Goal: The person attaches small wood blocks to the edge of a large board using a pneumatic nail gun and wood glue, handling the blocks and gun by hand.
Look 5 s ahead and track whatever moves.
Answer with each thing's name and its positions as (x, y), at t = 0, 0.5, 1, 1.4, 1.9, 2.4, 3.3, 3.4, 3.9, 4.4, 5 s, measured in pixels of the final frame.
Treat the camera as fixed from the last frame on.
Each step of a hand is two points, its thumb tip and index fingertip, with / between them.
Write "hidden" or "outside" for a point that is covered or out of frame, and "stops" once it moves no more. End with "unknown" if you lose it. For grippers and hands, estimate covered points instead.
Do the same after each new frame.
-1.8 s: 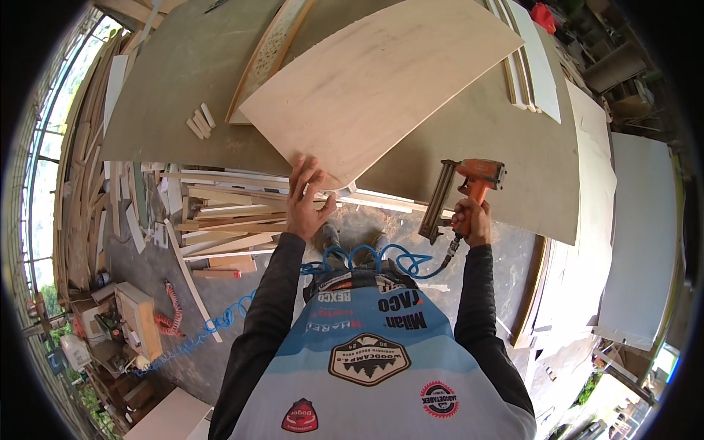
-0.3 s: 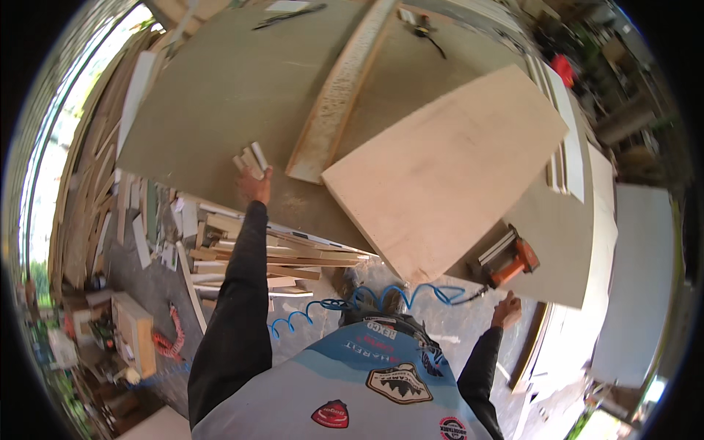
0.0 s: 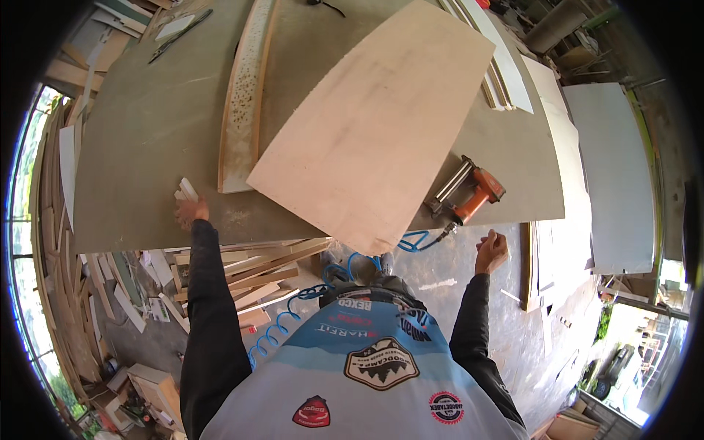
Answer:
bunch of small wood blocks: (187, 192) (293, 276) (386, 300) (353, 287) (351, 274) (348, 271) (340, 265) (337, 265) (329, 269) (335, 264) (358, 277)
small wood block: hidden hidden (390, 276) (384, 249) (374, 242) (372, 241) (370, 241) (370, 241) (376, 242) (373, 240) (372, 257)
left hand: (199, 197)/(180, 203) (307, 293)/(282, 254) (394, 298)/(370, 282) (355, 275)/(352, 277) (357, 262)/(353, 258) (358, 258)/(351, 252) (352, 254)/(343, 248) (350, 253)/(342, 248) (342, 256)/(336, 254) (349, 253)/(344, 249) (367, 264)/(360, 261)
right hand: (492, 229)/(487, 234) (386, 275)/(381, 263) (394, 290)/(394, 278) (387, 259)/(388, 247) (378, 251)/(379, 237) (375, 252)/(377, 241) (378, 251)/(378, 243) (378, 252)/(379, 243) (385, 253)/(384, 240) (380, 245)/(380, 238) (365, 286)/(367, 273)

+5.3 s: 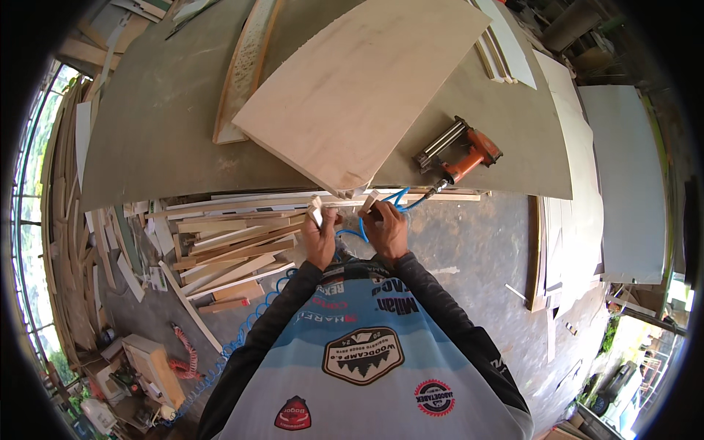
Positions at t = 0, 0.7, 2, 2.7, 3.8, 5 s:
bunch of small wood blocks: (316, 211) (342, 204) (342, 195) (334, 197) (332, 193) (339, 197)
small wood block: (370, 202) (360, 194) (361, 188) stops
left hand: (336, 211)/(333, 213) (363, 202)/(339, 179) (361, 190)/(342, 189) (355, 193)/(336, 184) (352, 190)/(335, 183) (358, 197)/(338, 180)
right hand: (362, 216)/(369, 211) (362, 201)/(367, 191) (357, 200)/(362, 193) stops

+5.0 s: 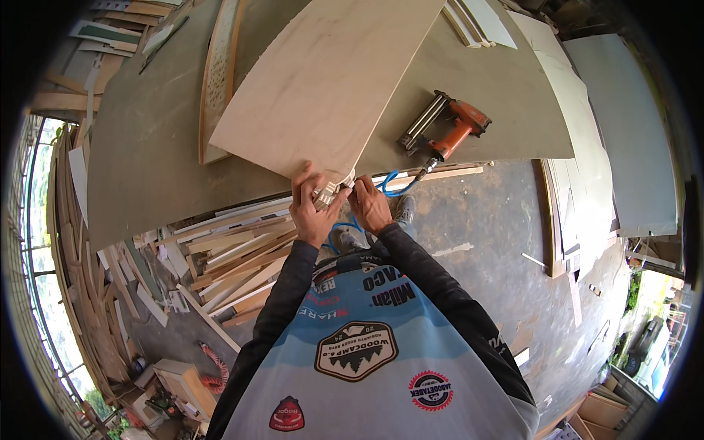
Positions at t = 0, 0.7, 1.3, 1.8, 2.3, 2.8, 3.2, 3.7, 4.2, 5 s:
small wood block: (350, 179) (348, 179) (350, 180) (349, 181) (351, 181) (351, 181) (352, 180) (352, 181) (352, 179) (385, 193)
right hand: (350, 194)/(356, 190) (348, 191)/(354, 188) (348, 193)/(355, 188) (348, 193)/(355, 186) (349, 195)/(356, 187) (350, 193)/(358, 180) (346, 195)/(353, 187) (345, 197)/(354, 186) (346, 193)/(355, 169) (369, 193)/(376, 183)

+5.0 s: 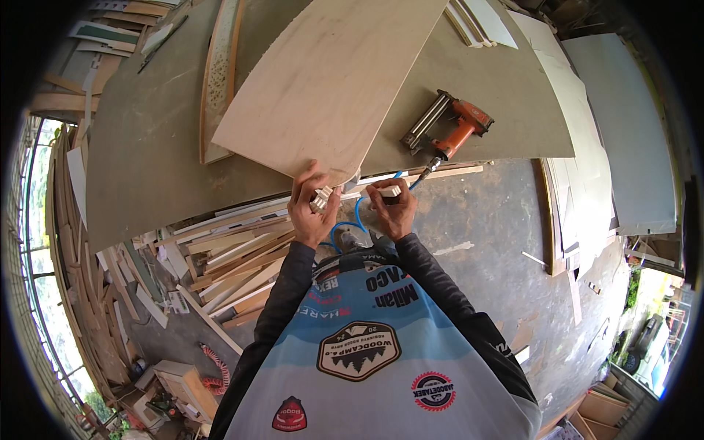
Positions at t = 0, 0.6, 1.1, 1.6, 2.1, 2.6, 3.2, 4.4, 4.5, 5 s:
bunch of small wood blocks: (320, 199) (331, 195) (333, 188) (332, 190) stops
small wood block: (388, 191) (357, 181) (354, 178) stops
right hand: (372, 192)/(379, 182) (357, 190)/(358, 177) (356, 189)/(358, 178) (351, 189)/(356, 181) (352, 192)/(356, 186) stops

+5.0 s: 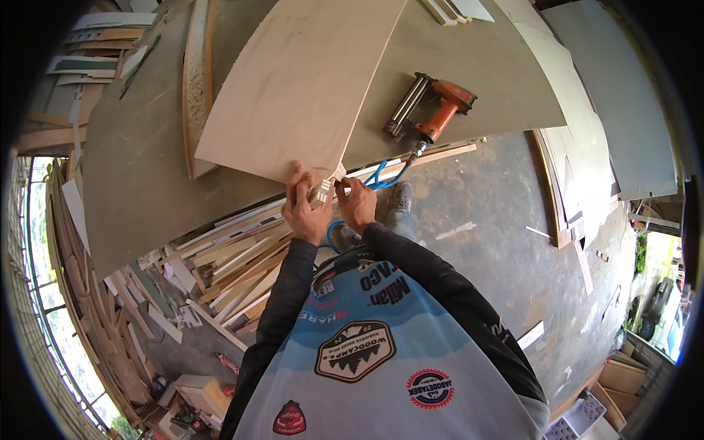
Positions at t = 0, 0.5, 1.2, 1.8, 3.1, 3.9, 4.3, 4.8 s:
orange pneumatic nail gun: (435, 107) (435, 107) (441, 107) (430, 193) (358, 221) (356, 221) (353, 225) (354, 228)
bunch of small wood blocks: (321, 191) (326, 191) (317, 187) (327, 179) (330, 174) (331, 169) (329, 168) (329, 163)
left hand: (331, 182)/(312, 178) (329, 184)/(314, 176) (325, 182)/(309, 180) (333, 177)/(315, 173) (336, 173)/(314, 159) (336, 172)/(314, 156) stops
right hand: (339, 185)/(344, 183) (347, 185)/(351, 181) (430, 128)/(431, 128) (425, 225)/(425, 213) (381, 229)/(367, 205) (377, 231)/(365, 207) (380, 239)/(366, 211) (378, 242)/(366, 212)

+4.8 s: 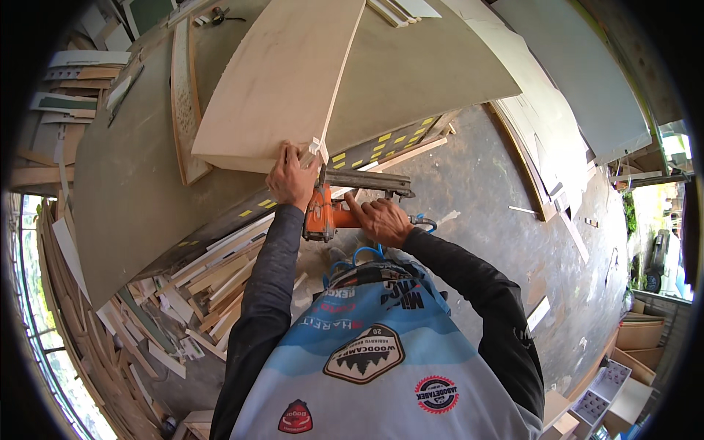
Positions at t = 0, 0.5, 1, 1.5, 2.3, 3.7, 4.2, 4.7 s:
orange pneumatic nail gun: (341, 205) (341, 202) (340, 201) (338, 197) (337, 195) (339, 196) (377, 174) (401, 68)
bunch of small wood blocks: (311, 151) (312, 151) (314, 149) (301, 155) (301, 155) (301, 154) (263, 207) (318, 230)
left hand: (315, 154)/(294, 147) (317, 154)/(295, 144) (318, 153)/(299, 149) (307, 160)/(297, 157) (305, 159)/(297, 151) (305, 158)/(297, 151) (250, 197)/(260, 193) (305, 217)/(306, 218)
right hand: (366, 221)/(350, 192) (365, 219)/(350, 192) (365, 218)/(350, 191) (365, 213)/(350, 184) (364, 211)/(349, 182) (363, 212)/(349, 186) (394, 197)/(392, 165) (403, 96)/(407, 86)

